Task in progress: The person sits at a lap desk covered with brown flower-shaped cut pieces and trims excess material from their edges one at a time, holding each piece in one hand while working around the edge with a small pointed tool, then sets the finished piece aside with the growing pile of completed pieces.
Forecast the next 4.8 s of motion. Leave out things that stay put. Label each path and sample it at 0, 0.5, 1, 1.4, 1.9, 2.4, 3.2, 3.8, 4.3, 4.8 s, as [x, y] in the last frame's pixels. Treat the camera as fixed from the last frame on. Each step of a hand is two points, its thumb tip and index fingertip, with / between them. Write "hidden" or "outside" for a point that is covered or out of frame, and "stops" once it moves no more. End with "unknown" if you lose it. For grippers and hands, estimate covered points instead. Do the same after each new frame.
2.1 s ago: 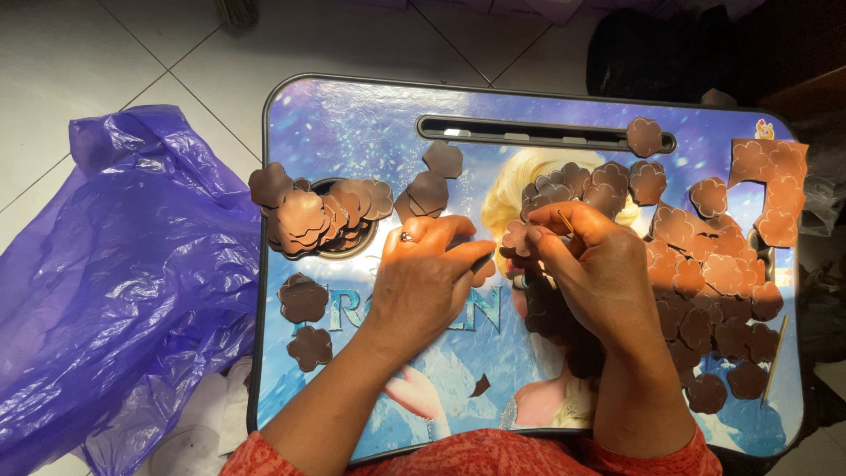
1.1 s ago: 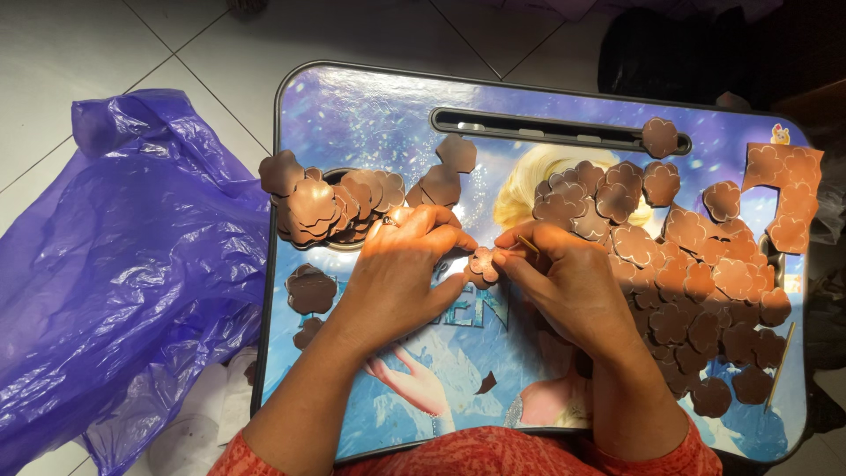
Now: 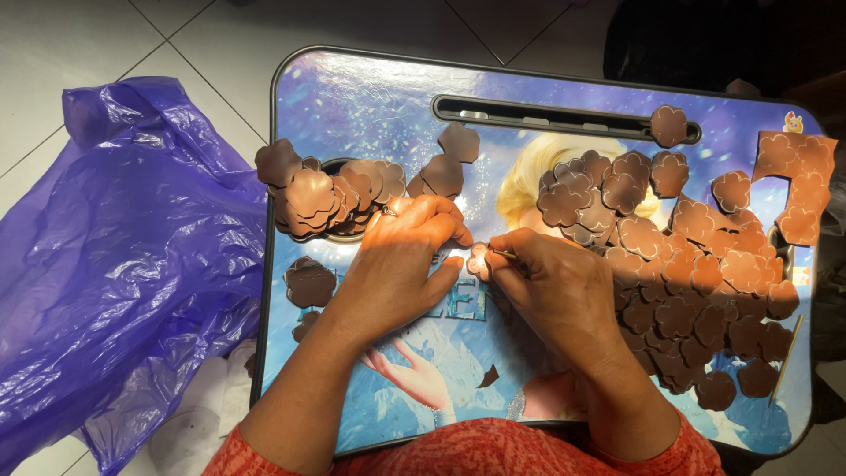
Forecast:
thin wooden stick: [504, 253] [527, 254] [515, 254] [513, 252] [514, 252] [512, 253] [516, 251] [520, 251] stops
left hand: [458, 264]/[462, 241] [473, 263]/[462, 244] [467, 268]/[464, 244] [471, 270]/[466, 244] [472, 275]/[467, 246] [472, 278]/[467, 246] [465, 269]/[462, 247] [468, 269]/[464, 244] [469, 267]/[464, 244] [481, 315]/[480, 268]
right hand: [489, 256]/[499, 243] [509, 253]/[511, 232] [500, 273]/[497, 242] [498, 276]/[498, 244] [498, 277]/[500, 246] [496, 275]/[500, 248] [502, 279]/[500, 247] [504, 275]/[501, 247] [504, 271]/[501, 244] [532, 235]/[525, 228]

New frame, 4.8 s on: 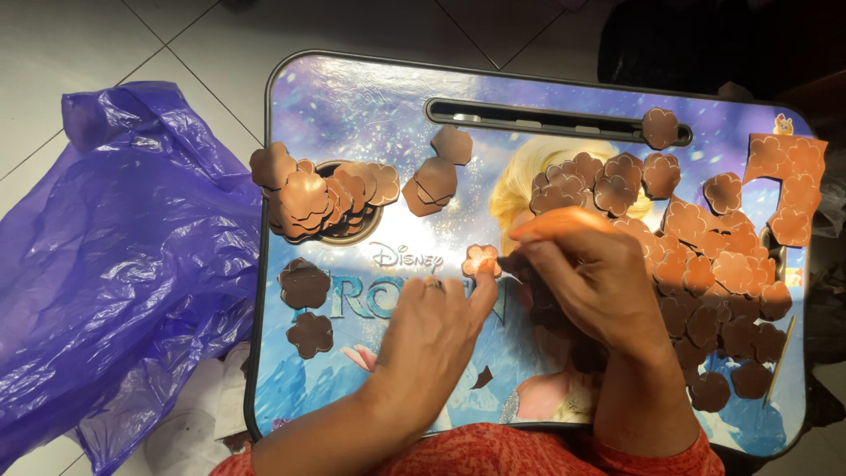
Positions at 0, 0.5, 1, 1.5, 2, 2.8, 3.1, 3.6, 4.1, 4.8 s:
thin wooden stick: [517, 258] [521, 264] [511, 244] [511, 239] [519, 240] [517, 241] [517, 242] [534, 233] [511, 244] [523, 264]
left hand: [477, 317]/[476, 271] [486, 345]/[481, 271] [475, 275]/[479, 268] [484, 270]/[470, 246] [480, 283]/[471, 247] [475, 274]/[462, 238] [481, 268]/[459, 236] [478, 268]/[461, 245] [475, 277]/[477, 265] [474, 348]/[488, 280]
right hand: [526, 237]/[519, 230] [510, 267]/[510, 265] [498, 287]/[498, 245] [497, 280]/[500, 244] [494, 273]/[502, 244] [501, 277]/[503, 244] [498, 277]/[503, 245] [520, 262]/[522, 236] [500, 265]/[498, 243] [507, 267]/[508, 264]

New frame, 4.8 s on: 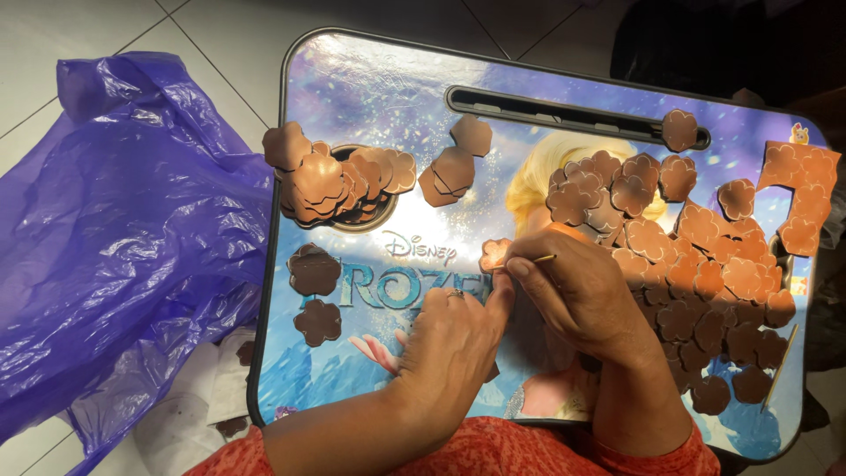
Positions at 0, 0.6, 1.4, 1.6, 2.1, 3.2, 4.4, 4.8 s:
thin wooden stick: [531, 260] [527, 268] [532, 259] [533, 258] [536, 257] [537, 256] [536, 249] [542, 243]
right hand: [515, 263]/[517, 260] [511, 274]/[513, 266] [506, 262]/[510, 256] [508, 259]/[510, 256] [512, 258]/[515, 254] [510, 256]/[512, 246] [514, 249]/[519, 240] [522, 244]/[529, 235]

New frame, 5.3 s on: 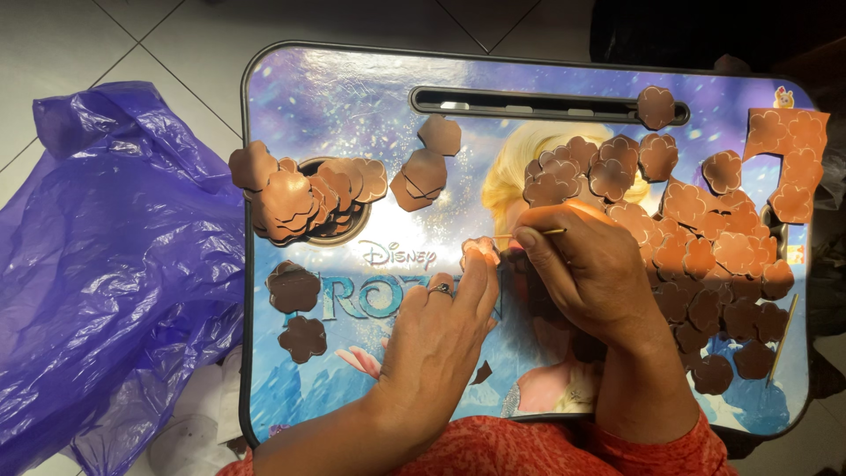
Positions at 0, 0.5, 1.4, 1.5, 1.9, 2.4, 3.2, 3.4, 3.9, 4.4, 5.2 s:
thin wooden stick: [529, 234] [536, 253] [533, 257] [530, 262] [523, 265] [525, 265] [522, 272] [520, 283] [521, 281] hidden hidden
small flower-shaped template: [478, 253] [480, 253] [476, 251] [476, 252] [483, 252] [483, 254] [485, 253] [484, 253] [485, 254] [482, 252] [431, 179]
brown flower cut piece: [478, 255] [480, 256] [476, 254] [476, 254] [483, 255] [483, 257] [485, 255] [484, 256] [485, 257] [482, 255] [470, 237]
left hand: [484, 319]/[479, 256] [484, 318]/[481, 254] [471, 305]/[478, 251] [458, 300]/[478, 248] [470, 269]/[481, 256] [480, 270]/[483, 259] [473, 264]/[481, 259] [475, 262]/[476, 257] [485, 266]/[475, 255] [482, 270]/[479, 236] [410, 178]/[403, 170]
right hand: [521, 235]/[526, 225] [525, 245]/[529, 243] [519, 257]/[525, 249] [517, 258]/[523, 251] [507, 263]/[514, 253] [514, 262]/[518, 253] [499, 272]/[503, 264] [496, 282]/[499, 272] [503, 282]/[507, 272] [576, 232]/[552, 236] [471, 255]/[489, 220]

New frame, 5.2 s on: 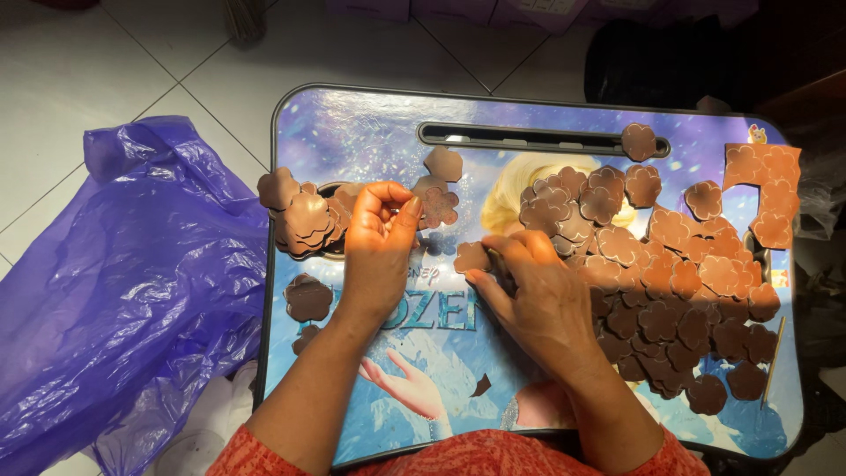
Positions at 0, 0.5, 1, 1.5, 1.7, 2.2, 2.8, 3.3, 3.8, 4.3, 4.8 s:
small flower-shaped template: [436, 205] [475, 251] [490, 302] [486, 294] [486, 301] [508, 267] [497, 224] [478, 243] stops
brown flower cut piece: [472, 259] [568, 273] hidden hidden hidden hidden hidden hidden hidden hidden hidden
brown flower cut piece: [428, 195] [428, 195] [428, 195] [434, 192] [466, 250] [476, 258] [477, 243] [475, 249] [478, 250] [476, 251] [482, 248]
left hand: [416, 204]/[411, 197] [454, 252]/[451, 241] [473, 251]/[465, 230] [433, 201]/[424, 176] [448, 231]/[446, 218] [469, 281]/[465, 244] [467, 258]/[461, 231] [451, 252]/[455, 235] [449, 254]/[459, 239] [460, 260]/[459, 240] [468, 260]/[457, 243]
right hand: [473, 277]/[491, 244] [578, 279]/[590, 249] [500, 300]/[499, 286] [486, 296]/[490, 287] [496, 300]/[494, 290] [523, 264]/[519, 252] [507, 216]/[506, 208] [491, 235]/[491, 223] [495, 238]/[490, 225] [485, 243]/[482, 228] [514, 226]/[507, 204]

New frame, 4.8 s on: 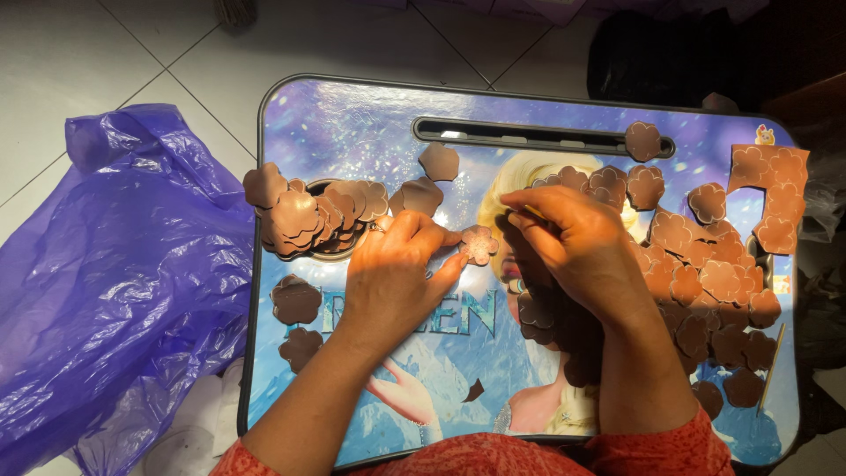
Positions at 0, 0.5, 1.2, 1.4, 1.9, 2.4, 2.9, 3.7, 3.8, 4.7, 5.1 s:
thin wooden stick: hidden [514, 233] [514, 231] [518, 231] hidden hidden hidden [560, 210] [554, 218] [519, 224] [512, 224]
small flower-shaped template: [478, 245] [478, 244] [476, 245] [476, 244] [507, 227] [493, 222] [498, 212] [504, 222] [497, 230] [482, 242] [481, 242]
brown flower cut piece: [420, 197] [420, 197] [420, 197] [420, 197] [420, 197] [420, 197] [458, 222] [478, 237] [478, 239] stops
left hand: [464, 258]/[453, 241] [464, 262]/[454, 235] [469, 265]/[457, 232] [469, 263]/[455, 232] [476, 267]/[467, 241] [405, 247]/[395, 218] [449, 217]/[446, 214] [471, 254]/[456, 216] [466, 260]/[461, 226] [464, 256]/[458, 233] [463, 250]/[457, 235]
right hand: [512, 225]/[505, 202] [500, 259]/[491, 222] [505, 247]/[492, 216] [501, 248]/[492, 214] [518, 233]/[520, 225] [507, 225]/[506, 219] [513, 213]/[513, 206] [523, 212]/[520, 205] [517, 220]/[515, 210] [496, 230]/[490, 214] [491, 229]/[486, 215]

